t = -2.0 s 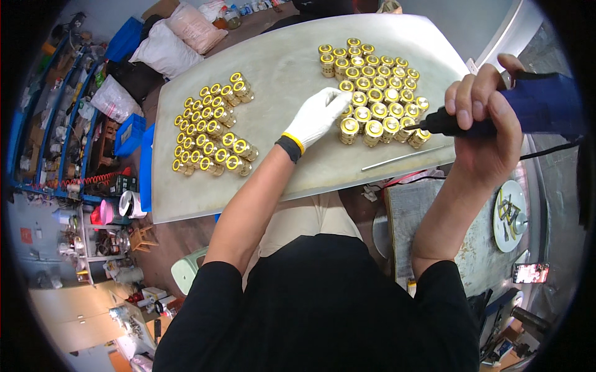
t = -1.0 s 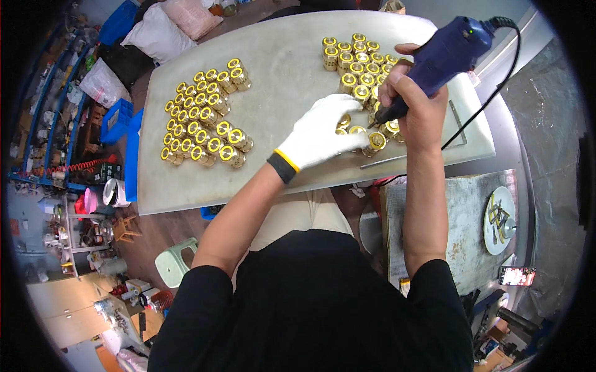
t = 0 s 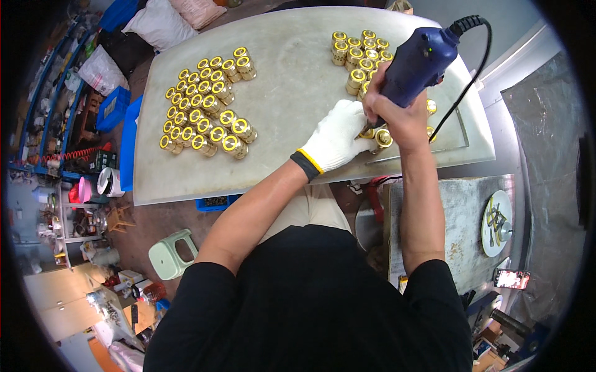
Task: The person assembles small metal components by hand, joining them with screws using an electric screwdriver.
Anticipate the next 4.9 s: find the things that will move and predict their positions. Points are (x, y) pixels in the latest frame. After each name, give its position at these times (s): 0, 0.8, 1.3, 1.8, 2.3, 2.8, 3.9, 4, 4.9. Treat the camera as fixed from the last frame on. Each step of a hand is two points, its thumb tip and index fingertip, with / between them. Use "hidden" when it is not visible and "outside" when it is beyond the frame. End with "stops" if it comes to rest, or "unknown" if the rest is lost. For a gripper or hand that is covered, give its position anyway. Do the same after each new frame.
blue electric screwdriver: (413, 71) (441, 73) (410, 66) (385, 62) (380, 64) (389, 66) (357, 69) (356, 69) (517, 101)
brass cylinder component: hidden (349, 122) hidden hidden hidden (325, 134) (326, 135) (326, 135) (357, 147)
left hand: (373, 142)/(368, 121) (354, 136)/(357, 104) (356, 144)/(343, 127) (356, 142)/(345, 126) (356, 138)/(345, 126) (342, 141)/(335, 116) (343, 140)/(331, 128) (344, 140)/(331, 128) (352, 155)/(367, 123)
right hand: (367, 99)/(376, 77) (390, 78)/(398, 47) (369, 79)/(369, 50) (340, 98)/(342, 69) (338, 92)/(342, 69) (335, 95)/(332, 59) (308, 106)/(312, 77) (307, 107)/(312, 78) (489, 89)/(486, 45)

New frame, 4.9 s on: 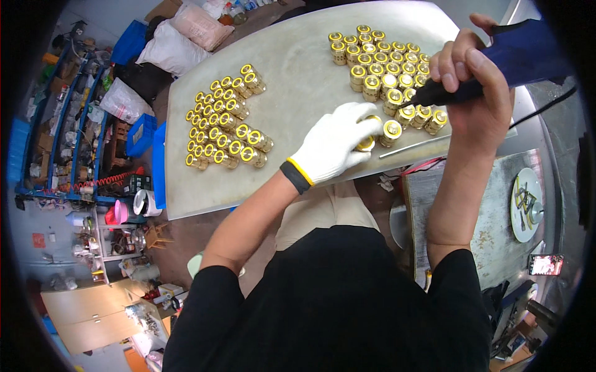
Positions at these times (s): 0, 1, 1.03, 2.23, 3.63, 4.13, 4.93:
blue electric screwdriver: (508, 61) (528, 84) (529, 85) (484, 48) (388, 50) (397, 49) (366, 55)
brass cylinder component: (373, 125) hidden hidden (271, 60) stops
brass cylinder component: (365, 143) hidden hidden (268, 74) stops
brass cylinder component: (372, 88) (372, 88) (372, 88) (374, 101) (365, 121) (305, 61) (305, 61)
brass cylinder component: (359, 78) (359, 78) (359, 78) hidden hidden (342, 125) (343, 126)
left hand: (366, 152)/(376, 119) (293, 74)/(287, 63) (291, 74)/(285, 63) (379, 113)/(371, 93) (375, 128)/(363, 118) (364, 134)/(356, 107) (363, 132)/(353, 123)
right hand: (473, 55)/(460, 9) (519, 79)/(505, 24) (520, 80)/(507, 24) (434, 51)/(434, 17) (349, 83)/(351, 58) (350, 76)/(350, 44) (328, 94)/(329, 68)

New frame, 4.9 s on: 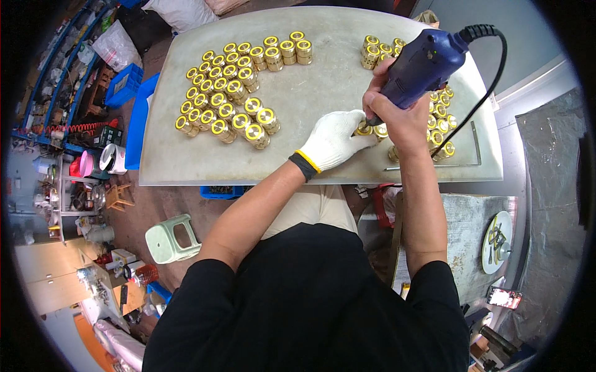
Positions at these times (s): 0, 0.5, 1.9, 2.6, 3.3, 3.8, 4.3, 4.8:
blue electric screwdriver: (417, 72) (422, 67) (556, 181) (559, 190) (562, 181) (496, 93) (441, 78) (425, 79)
brass cylinder component: (364, 128) (365, 128) (313, 59) stops
brass cylinder component: (416, 135) (416, 135) (416, 135) (416, 135) (424, 141) (377, 135) stops
left hand: (374, 139)/(364, 127) (374, 140)/(365, 122) (368, 104)/(359, 88) (415, 150)/(416, 109) (427, 153)/(422, 128) (382, 147)/(374, 127) (379, 146)/(379, 120) (377, 140)/(379, 120)
right hand: (367, 94)/(375, 69) (376, 84)/(385, 59) (556, 177)/(571, 135) (559, 191)/(575, 151) (550, 171)/(562, 128) (447, 92)/(450, 65) (394, 87)/(401, 65) (378, 98)/(389, 77)

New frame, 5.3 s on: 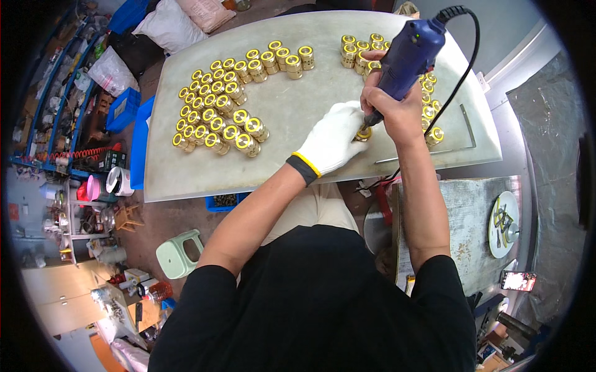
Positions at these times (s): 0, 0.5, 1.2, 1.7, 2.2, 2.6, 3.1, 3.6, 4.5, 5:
blue electric screwdriver: (405, 65) (419, 67) (400, 66) (385, 64) (390, 65) (394, 67) (386, 68) (362, 69) (507, 105) (528, 123)
brass cylinder component: hidden (341, 136) (349, 134) (350, 134) (351, 134) (349, 138) (349, 138) (349, 138) (349, 133) (330, 108)
brass cylinder component: (363, 134) (364, 140) (364, 140) (364, 140) (364, 140) (364, 140) (364, 140) (364, 140) (364, 140) (361, 118)
brass cylinder component: hidden (349, 124) hidden hidden hidden (330, 138) (332, 139) (335, 139) (350, 153) (352, 139)
left hand: (363, 140)/(365, 117) (354, 141)/(353, 112) (357, 143)/(353, 126) (361, 144)/(349, 132) (360, 144)/(348, 130) (343, 150)/(334, 124) (345, 150)/(334, 129) (347, 146)/(334, 134) (354, 167)/(338, 113) (352, 147)/(358, 136)
right hand: (365, 91)/(364, 58) (370, 84)/(374, 53) (356, 95)/(353, 61) (338, 100)/(341, 75) (347, 98)/(341, 61) (343, 94)/(341, 58) (332, 96)/(337, 64) (312, 115)/(317, 85) (485, 86)/(477, 71) (515, 108)/(513, 60)

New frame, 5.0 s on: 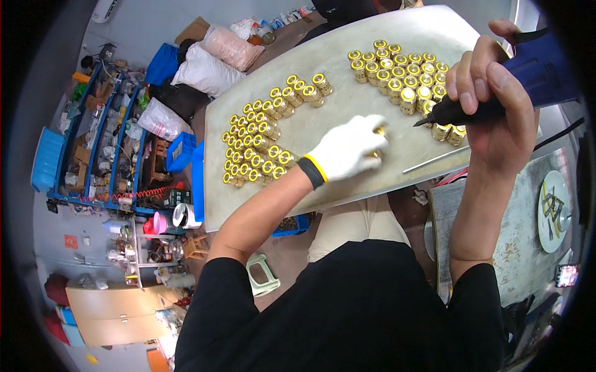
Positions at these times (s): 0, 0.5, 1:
blue electric screwdriver: (521, 84) (536, 84) (531, 84)
brass cylinder component: (350, 128) (333, 111) (319, 98)
brass cylinder component: (380, 131) (329, 89) (335, 80)
brass cylinder component: (376, 153) (352, 118) (332, 90)
left hand: (377, 160)/(381, 149) (344, 117)/(342, 98) (354, 119)/(351, 101)
right hand: (496, 71)/(475, 13) (518, 80)/(496, 20) (518, 80)/(499, 20)

